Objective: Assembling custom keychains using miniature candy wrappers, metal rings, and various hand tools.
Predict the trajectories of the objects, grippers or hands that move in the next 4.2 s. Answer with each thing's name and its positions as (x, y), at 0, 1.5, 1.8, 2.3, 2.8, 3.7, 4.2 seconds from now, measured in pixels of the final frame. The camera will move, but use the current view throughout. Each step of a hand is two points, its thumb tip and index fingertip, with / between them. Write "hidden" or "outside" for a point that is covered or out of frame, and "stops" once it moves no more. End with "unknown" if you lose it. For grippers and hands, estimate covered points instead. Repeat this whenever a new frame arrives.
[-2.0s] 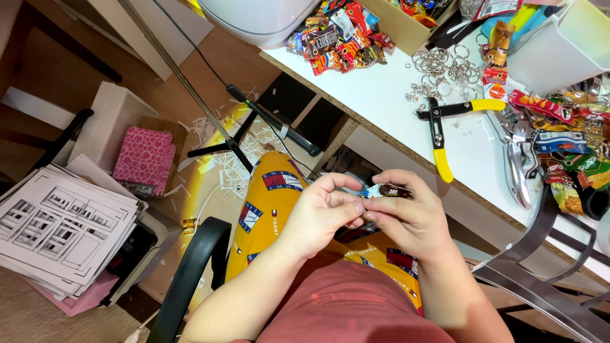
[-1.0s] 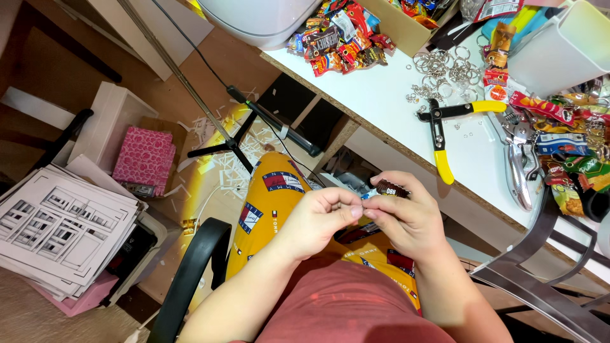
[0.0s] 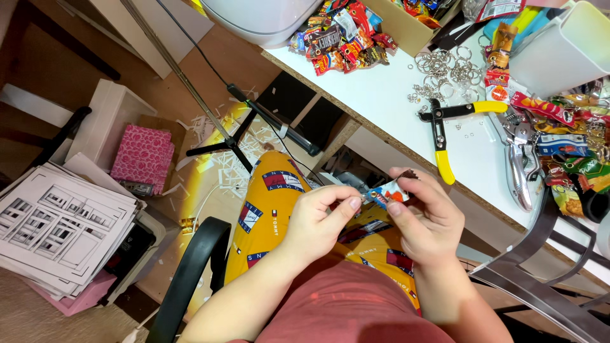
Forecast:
blue, white and brown mini candy wrapper charm: (389, 192) (358, 210) (362, 207) (362, 211) (364, 200) (368, 210) (368, 210)
right hand: (392, 203)/(402, 182) (357, 246)/(355, 231) (365, 230)/(358, 225) (370, 206)/(368, 199) (362, 199)/(364, 195) (415, 167)/(458, 119) (423, 159)/(455, 95)

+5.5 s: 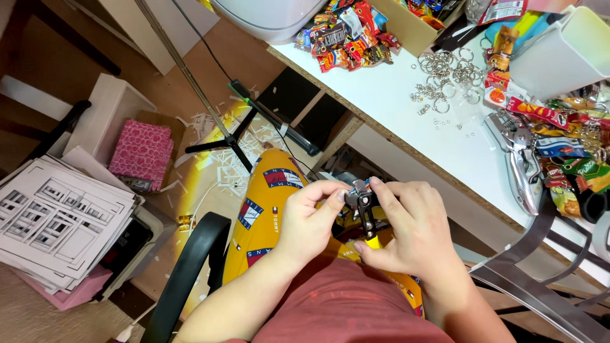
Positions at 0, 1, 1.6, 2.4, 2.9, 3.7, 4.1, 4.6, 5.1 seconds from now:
blue, white and brown mini candy wrapper charm: (358, 189) (354, 199) (351, 202) hidden hidden hidden (364, 212) (364, 218) (361, 231)
black pliers with yellow handles: (368, 219) (367, 222) (367, 224) (369, 222) (368, 223) (368, 226) (359, 243) (375, 239) (373, 233)
left hand: (344, 190)/(352, 190) (344, 195)/(355, 196) (343, 195)/(353, 196) (346, 194)/(358, 198) (347, 193)/(358, 197) (350, 203)/(361, 201) (351, 203)/(361, 200) (353, 212)/(360, 208) (352, 215)/(363, 210)
right hand: (357, 238)/(368, 180) (356, 240)/(366, 185) (356, 242)/(364, 188) (355, 237)/(369, 186) (358, 239)/(368, 188) (355, 246)/(371, 196) (350, 284)/(372, 196) (360, 240)/(371, 198) (360, 238)/(370, 197)

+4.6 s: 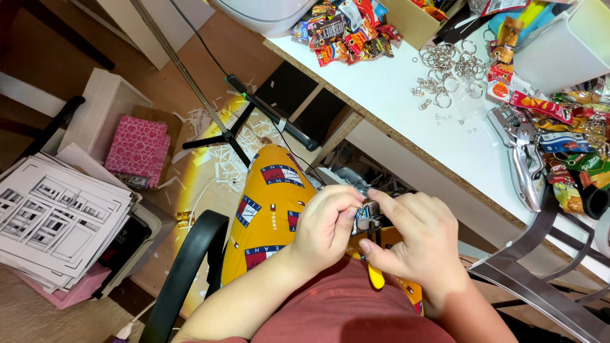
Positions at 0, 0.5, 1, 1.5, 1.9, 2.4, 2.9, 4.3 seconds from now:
blue, white and brown mini candy wrapper charm: (363, 215) (360, 229) hidden hidden hidden (351, 239) (352, 239) (382, 217)
black pliers with yellow handles: (375, 236) (373, 231) (371, 230) (368, 231) (369, 232) (366, 231) (367, 230) (367, 224)
left hand: (352, 209)/(360, 205) (351, 212)/(363, 207) (351, 209)/(361, 206) (353, 216)/(359, 206) (351, 218)/(359, 208) (339, 213)/(354, 207) (349, 213)/(357, 208) (356, 200)/(366, 200)
right hand: (359, 237)/(371, 195) (360, 235)/(370, 193) (356, 234)/(367, 192) (356, 236)/(361, 195) (357, 238)/(363, 203) (354, 239)/(360, 200) (356, 238)/(360, 201) (353, 236)/(382, 208)

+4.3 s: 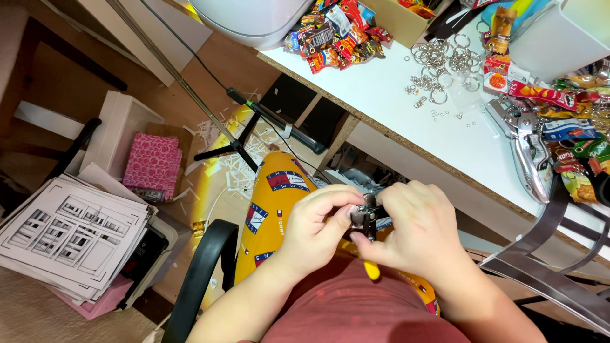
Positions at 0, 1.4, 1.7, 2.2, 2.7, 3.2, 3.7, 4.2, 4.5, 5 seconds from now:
blue, white and brown mini candy wrapper charm: (379, 219) (380, 217) (384, 218) (387, 218) (386, 218) (378, 200) (373, 189) (368, 189) (357, 190) (357, 190)
black pliers with yellow handles: (369, 226) (406, 243) (410, 240) (413, 233) (406, 230) (397, 228) (377, 225) (373, 222) stops
left hand: (354, 204)/(363, 203) (356, 209)/(364, 208) (362, 220)/(368, 212) (367, 226)/(371, 212) (367, 221)/(372, 215) (362, 204)/(366, 202) (361, 207)/(366, 204) (358, 210)/(362, 202) (346, 202)/(358, 208) (356, 206)/(357, 216)
right hand: (356, 238)/(383, 210) (399, 263)/(373, 214) (406, 262)/(377, 217) (406, 261)/(379, 214) (399, 257)/(375, 216) (380, 239)/(396, 205) (366, 234)/(393, 222) (365, 230)/(380, 210) (365, 223)/(379, 206) (362, 224)/(384, 216)

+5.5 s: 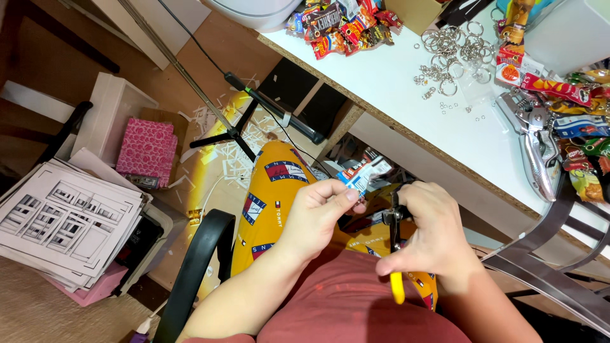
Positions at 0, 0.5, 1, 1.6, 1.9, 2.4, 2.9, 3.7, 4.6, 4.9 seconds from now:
blue, white and brown mini candy wrapper charm: (363, 172) (362, 170) (364, 170) (370, 175) (372, 181) (374, 188) (367, 185) (359, 178) (351, 174) (350, 172)
black pliers with yellow handles: (396, 229) (377, 214) (373, 213) (373, 218) (377, 219) (381, 223) (376, 218) (367, 213) (360, 208) (359, 205)
left hand: (357, 192)/(361, 201) (357, 191)/(362, 204) (358, 192)/(362, 206) (362, 197)/(364, 206) (363, 202)/(365, 215) (366, 207)/(366, 223) (360, 204)/(357, 219) (359, 193)/(352, 212) (347, 191)/(345, 210) (346, 188)/(344, 206)
right hand: (366, 262)/(395, 215) (367, 220)/(387, 205) (364, 215)/(382, 201) (361, 221)/(382, 202) (366, 222)/(386, 201) (367, 226)/(388, 209) (361, 226)/(390, 217) (355, 224)/(380, 206) (349, 220)/(371, 203) (349, 216)/(369, 201)

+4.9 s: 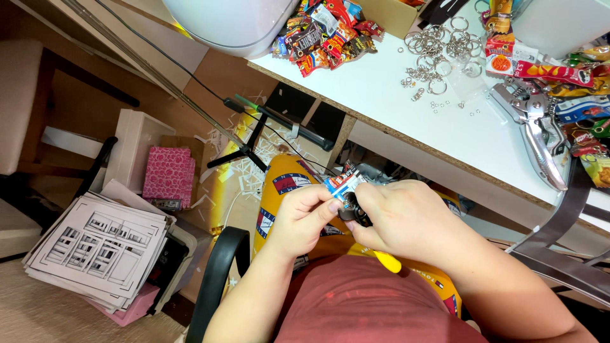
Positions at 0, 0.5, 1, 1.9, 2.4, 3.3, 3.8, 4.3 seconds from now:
black pliers with yellow handles: (358, 213) (360, 213) (362, 213) (362, 214) (364, 214) (360, 214) (357, 214) (368, 235)
left hand: (341, 199)/(342, 217) (346, 198)/(346, 214) (344, 199)/(347, 216) (346, 200)/(349, 215) (347, 199)/(352, 216) (345, 200)/(349, 217) (344, 200)/(347, 216) (335, 194)/(340, 204)
right hand: (350, 225)/(369, 208) (346, 222)/(371, 208) (352, 223)/(376, 210) (353, 224)/(377, 211) (352, 224)/(378, 211) (353, 225)/(371, 211) (350, 224)/(370, 214) (380, 203)/(365, 206)

